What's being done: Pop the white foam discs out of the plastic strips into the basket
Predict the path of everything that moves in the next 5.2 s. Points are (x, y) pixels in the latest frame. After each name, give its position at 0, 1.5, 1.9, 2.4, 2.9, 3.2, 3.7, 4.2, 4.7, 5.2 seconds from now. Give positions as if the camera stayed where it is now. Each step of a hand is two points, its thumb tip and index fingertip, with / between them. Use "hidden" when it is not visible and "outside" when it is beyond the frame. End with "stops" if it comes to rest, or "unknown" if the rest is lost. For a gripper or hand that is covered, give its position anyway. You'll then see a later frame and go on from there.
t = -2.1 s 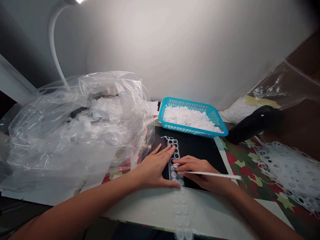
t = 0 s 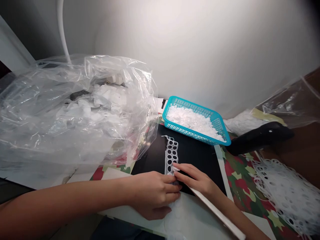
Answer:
long thin white stick: (212, 208) (211, 200) (211, 194) (208, 189) (203, 201) (193, 207) (218, 171) (240, 156) (255, 168) (216, 188)
translucent plastic strip with foam discs: (173, 181) (173, 180) (173, 180) (174, 180) (174, 181) (174, 181) (173, 177) (173, 175) stops
left hand: (169, 211)/(180, 198) (175, 202)/(174, 193) (175, 199)/(175, 194) (172, 198)/(176, 194) (171, 199)/(173, 195) (170, 199)/(173, 196) (170, 200)/(180, 193) (172, 199)/(179, 191) stops
right hand: (183, 182)/(173, 174) (181, 177)/(170, 173) (181, 177)/(171, 175) (181, 174)/(169, 172) (177, 176)/(167, 170) (177, 177)/(165, 168) (190, 157)/(183, 151) (219, 138)/(217, 131) (213, 149)/(206, 144) (185, 174)/(176, 167)

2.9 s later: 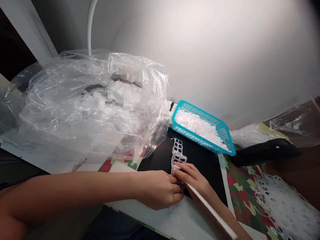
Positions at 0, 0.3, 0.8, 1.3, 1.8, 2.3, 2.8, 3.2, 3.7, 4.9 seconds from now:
long thin white stick: (207, 206) (197, 211) (225, 179) (247, 167) (262, 180) (221, 195) (216, 209) (241, 195) (209, 209) (212, 208)
translucent plastic strip with foam discs: (178, 183) (177, 183) (177, 179) (177, 177) (178, 175) (177, 176) stops
left hand: (174, 200)/(176, 197) (173, 200)/(176, 198) (173, 200)/(183, 195) (175, 200)/(182, 193) (176, 200)/(183, 193) (177, 200)/(183, 193) (175, 198)/(183, 193) (173, 200)/(182, 192) (178, 199)/(177, 196) (175, 199)/(178, 199)
right hand: (182, 179)/(172, 171) (182, 179)/(171, 169) (196, 161)/(189, 154) (226, 147)/(224, 139) (221, 157)/(214, 151) (190, 177)/(182, 170) (188, 182)/(180, 171) (210, 166)/(203, 157) (187, 189)/(179, 174) (187, 181)/(178, 172)

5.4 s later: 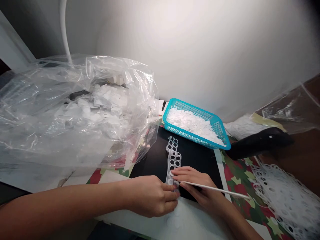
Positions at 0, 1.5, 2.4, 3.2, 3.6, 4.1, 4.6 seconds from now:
long thin white stick: (213, 189) (213, 194) (212, 208) (212, 194) (214, 186) (212, 189) (214, 195)
left hand: (170, 203)/(173, 202) (171, 204)/(174, 202) (172, 198)/(173, 191) (173, 201)/(172, 192) (169, 194)/(169, 180) stops
right hand: (182, 184)/(172, 180) (185, 174)/(175, 168) (182, 185)/(171, 177) (182, 178)/(172, 172) (183, 180)/(174, 175) stops

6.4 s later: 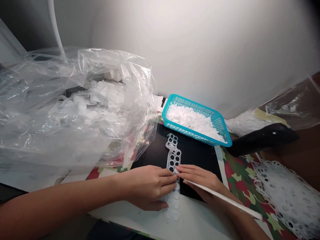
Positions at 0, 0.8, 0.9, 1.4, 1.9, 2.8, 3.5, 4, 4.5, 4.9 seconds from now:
long thin white stick: (222, 197) (222, 205) (230, 199) (223, 204) (215, 204) (212, 190) (224, 202) (222, 208) (220, 193) (220, 189)
left hand: (169, 205)/(177, 185) (167, 206)/(177, 189) (167, 206)/(177, 189) (174, 205)/(179, 186) (169, 205)/(175, 189) (165, 209)/(174, 191) (165, 210)/(174, 191) (168, 204)/(174, 193) (167, 207)/(179, 189) (166, 208)/(179, 190)
right hand: (187, 181)/(177, 176) (191, 172)/(181, 164) (197, 166)/(189, 157) (191, 175)/(181, 166) (182, 186)/(172, 177) (181, 180)/(172, 177) (193, 166)/(185, 158) (186, 184)/(176, 176) (187, 181)/(176, 178) (187, 180)/(177, 177)

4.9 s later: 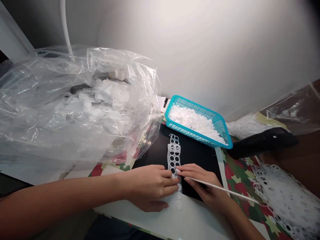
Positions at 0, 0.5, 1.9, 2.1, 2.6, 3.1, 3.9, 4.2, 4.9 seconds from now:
long thin white stick: (221, 189) (209, 214) (225, 189) (213, 186) (213, 196) (224, 203) (221, 202) (220, 202) (218, 194)
translucent plastic strip with foam discs: (174, 170) (174, 170) (175, 164) stops
left hand: (167, 206)/(180, 188) (166, 209)/(180, 190) (167, 192)/(181, 179) (165, 197)/(180, 179) (165, 194)/(171, 179) (163, 194)/(172, 177) (162, 191)/(173, 177) (162, 191)/(173, 177) (165, 192)/(172, 178)
right hand: (188, 180)/(178, 176) (186, 183)/(176, 172) (188, 176)/(179, 172) (183, 177)/(175, 173) (181, 180)/(173, 173) (194, 167)/(187, 157) (186, 180)/(177, 174) (186, 180)/(177, 173) (186, 175)/(176, 170)

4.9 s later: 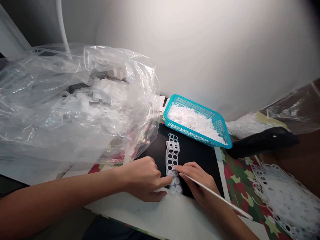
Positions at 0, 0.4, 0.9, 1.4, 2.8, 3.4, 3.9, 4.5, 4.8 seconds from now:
long thin white stick: (216, 194) (211, 208) (218, 208) (219, 210) (212, 212) (205, 212) (212, 188) (209, 210) (240, 183)
left hand: (163, 192)/(171, 178) (163, 190)/(173, 174) (165, 196)/(176, 180) (163, 198)/(173, 180) (162, 201)/(164, 184) (160, 201)/(167, 183) (160, 197)/(167, 184) stops
right hand: (185, 175)/(174, 170) (185, 175)/(176, 165) (186, 181)/(178, 173) (184, 185)/(176, 179) (180, 188)/(170, 181) (179, 183)/(169, 174) (180, 181)/(170, 178) (184, 178)/(172, 167) (211, 154)/(208, 144)

